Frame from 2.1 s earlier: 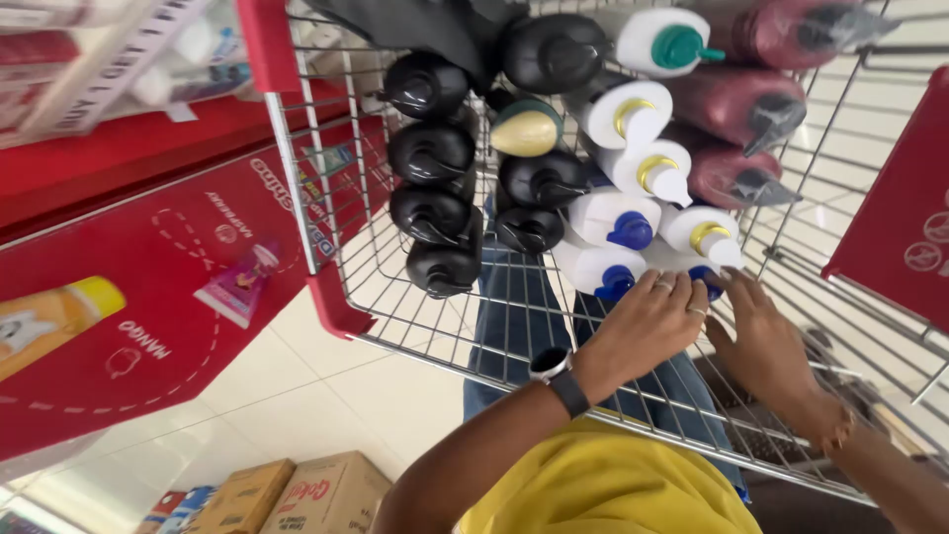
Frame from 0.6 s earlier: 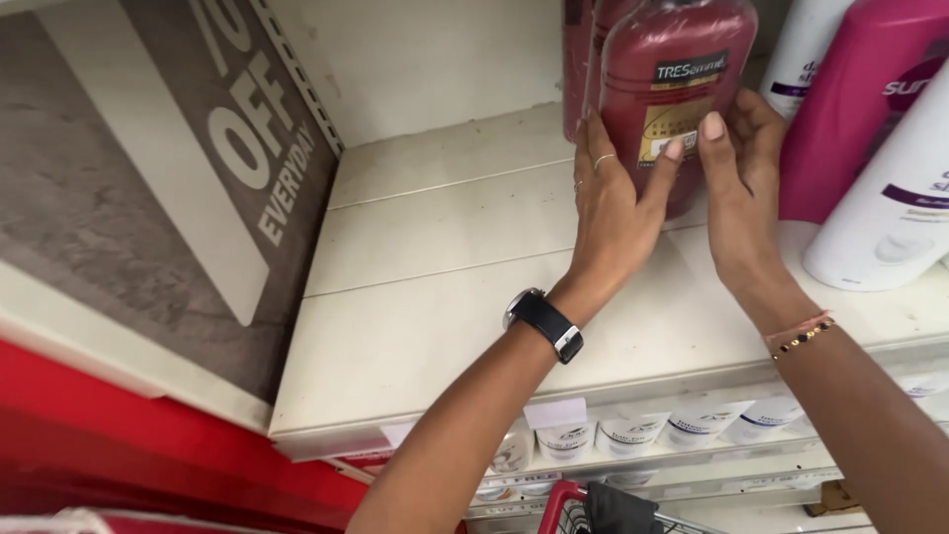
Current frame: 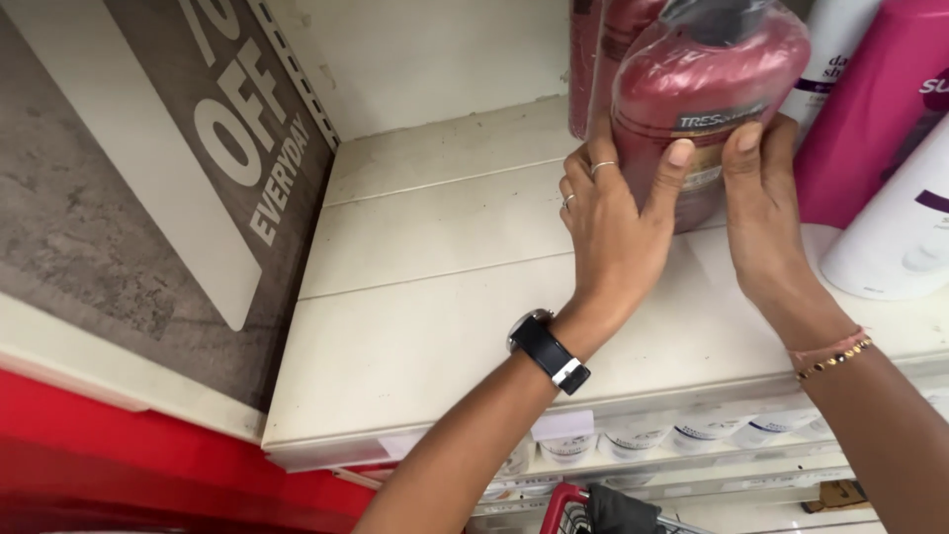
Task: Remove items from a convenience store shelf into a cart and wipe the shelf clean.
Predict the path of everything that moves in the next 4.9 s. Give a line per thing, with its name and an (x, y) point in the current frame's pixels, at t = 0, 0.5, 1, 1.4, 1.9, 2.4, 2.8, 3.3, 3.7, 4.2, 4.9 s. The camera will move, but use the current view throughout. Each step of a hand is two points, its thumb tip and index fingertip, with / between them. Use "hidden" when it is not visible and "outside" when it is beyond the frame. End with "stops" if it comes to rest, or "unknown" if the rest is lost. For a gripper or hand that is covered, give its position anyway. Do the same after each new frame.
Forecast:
red TRESemme shampoo bottle: (700, 111) (718, 180) (866, 414) outside outside outside outside hidden hidden hidden hidden
red TRESemme shampoo bottle: (611, 52) (611, 52) (611, 52) (611, 52) (611, 52) (611, 52) (611, 52) (611, 52) (651, 53) (648, 73) (669, 98)
left hand: (689, 156)/(598, 109) (794, 261)/(655, 186) outside/(881, 413) outside outside outside outside outside/(875, 427) (656, 90)/(574, 68) (633, 67)/(580, 47) (636, 110)/(593, 126)
right hand: (751, 134)/(739, 115) (843, 239)/(837, 173) outside outside outside outside outside (933, 481)/outside (712, 84)/(721, 65) (681, 45)/(715, 18) (678, 98)/(697, 70)

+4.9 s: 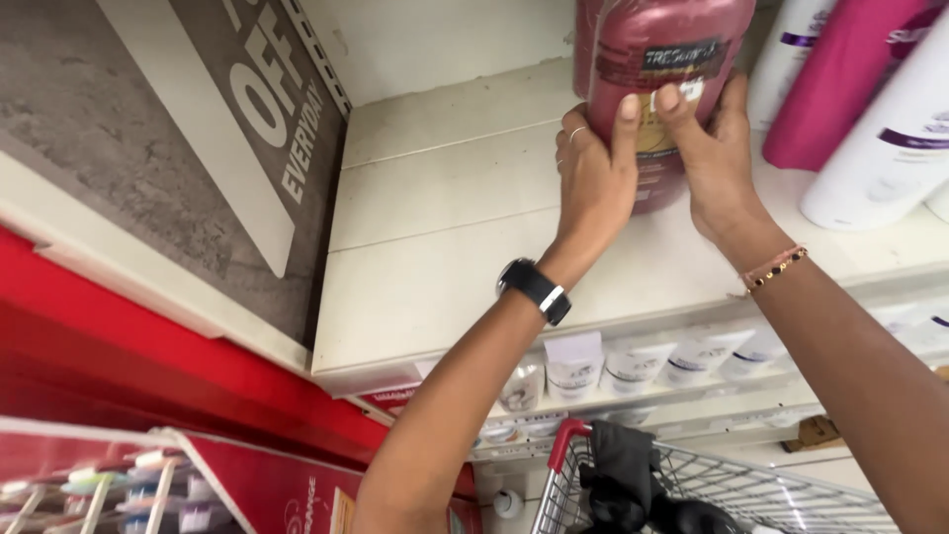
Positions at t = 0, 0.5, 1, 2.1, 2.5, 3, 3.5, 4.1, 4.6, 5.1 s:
red TRESemme shampoo bottle: (664, 92) outside outside outside outside stops
red TRESemme shampoo bottle: (586, 44) (586, 44) (586, 44) (586, 44) (586, 44) (586, 44) (586, 44) outside (611, 12) (585, 71)
left hand: (635, 102)/(595, 115) outside/(848, 316) outside outside outside (853, 448)/(824, 358) (641, 68)/(571, 27) (603, 3)/(554, 12) (581, 17)/(560, 38) (555, 89)/(534, 100)
right hand: (672, 93)/(689, 67) (947, 463)/outside outside outside outside (864, 439)/(923, 406) (650, 59)/(691, 26) outside outside (618, 44)/(626, 58)

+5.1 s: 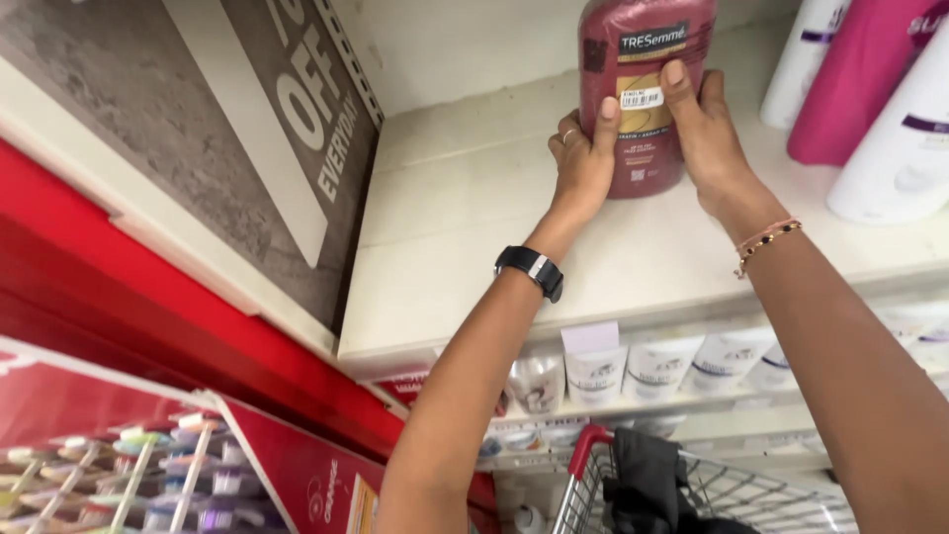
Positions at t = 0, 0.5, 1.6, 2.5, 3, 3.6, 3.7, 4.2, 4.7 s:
red TRESemme shampoo bottle: (644, 92) (676, 148) (712, 208) (905, 334) outside outside outside outside hidden
left hand: (612, 107)/(583, 114) (639, 180)/(595, 179) (672, 257)/(622, 227) (829, 425)/(731, 344) outside outside outside outside outside
right hand: (676, 70)/(674, 79) (730, 143)/(747, 125) (770, 241)/(749, 187) (900, 449)/outside outside outside outside outside outside

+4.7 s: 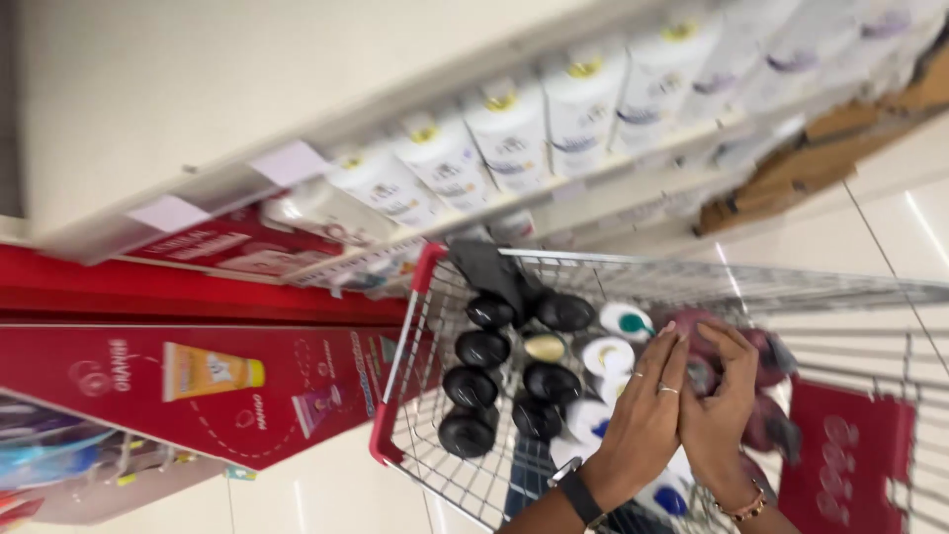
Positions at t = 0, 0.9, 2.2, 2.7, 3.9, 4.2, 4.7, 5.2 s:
white Dove daily shine pump bottle: hidden outside outside outside outside (828, 150) (724, 282) (689, 274)
left hand: (671, 394)/(680, 337) outside outside outside (675, 1)/(662, 11) (752, 244)/(729, 175) (692, 315)/(676, 282) (668, 306)/(654, 278)
right hand: (680, 361)/(701, 329) outside outside outside unknown

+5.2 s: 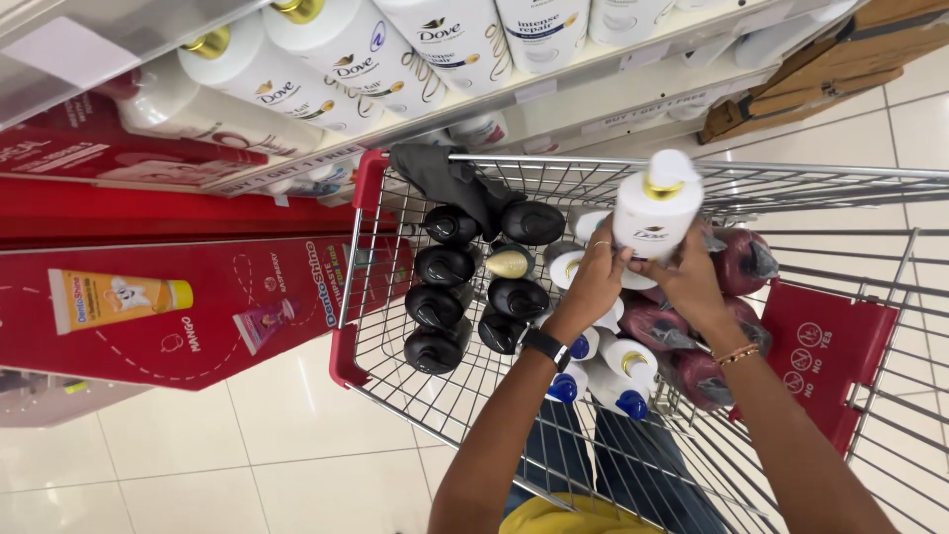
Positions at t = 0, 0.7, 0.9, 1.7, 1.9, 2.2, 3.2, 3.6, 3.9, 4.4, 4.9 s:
white Dove daily shine pump bottle: (654, 217) (565, 222) stops
pink Sunsilk pump bottle: hidden hidden hidden hidden hidden hidden outside (640, 229) (623, 281) (614, 295) (622, 278)
left hand: (630, 247)/(619, 213) (597, 216)/(545, 164) (603, 141)/(515, 21) unknown
right hand: (640, 267)/(666, 217) (638, 212)/(677, 166) (636, 113)/(680, 20) unknown

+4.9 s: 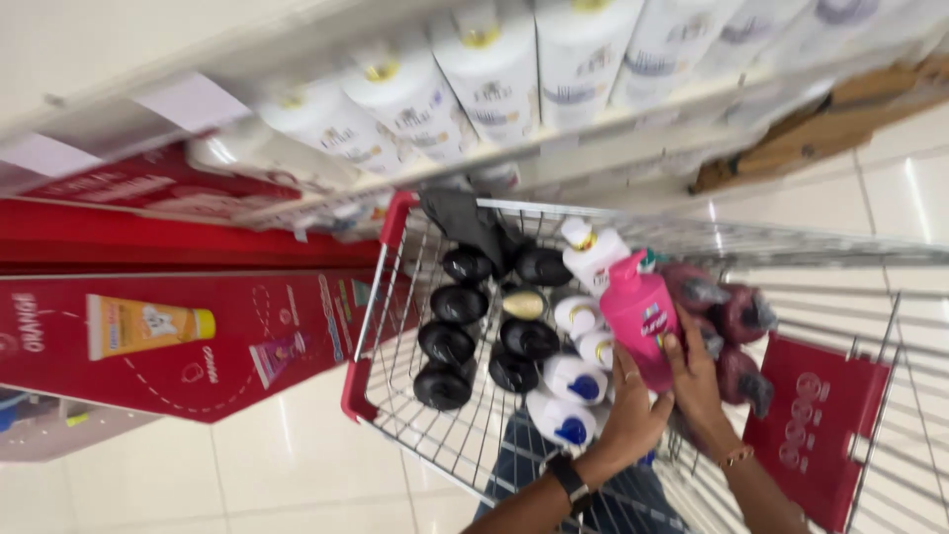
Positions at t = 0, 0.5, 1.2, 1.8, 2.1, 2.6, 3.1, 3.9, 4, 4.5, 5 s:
pink Sunsilk pump bottle: (642, 319) (638, 296) (656, 288) stops
left hand: (671, 393)/(615, 346) (647, 346)/(608, 303) outside outside outside outside outside outside outside outside outside
right hand: (667, 336)/(675, 305) (651, 312)/(660, 286) outside outside outside outside outside outside outside outside outside

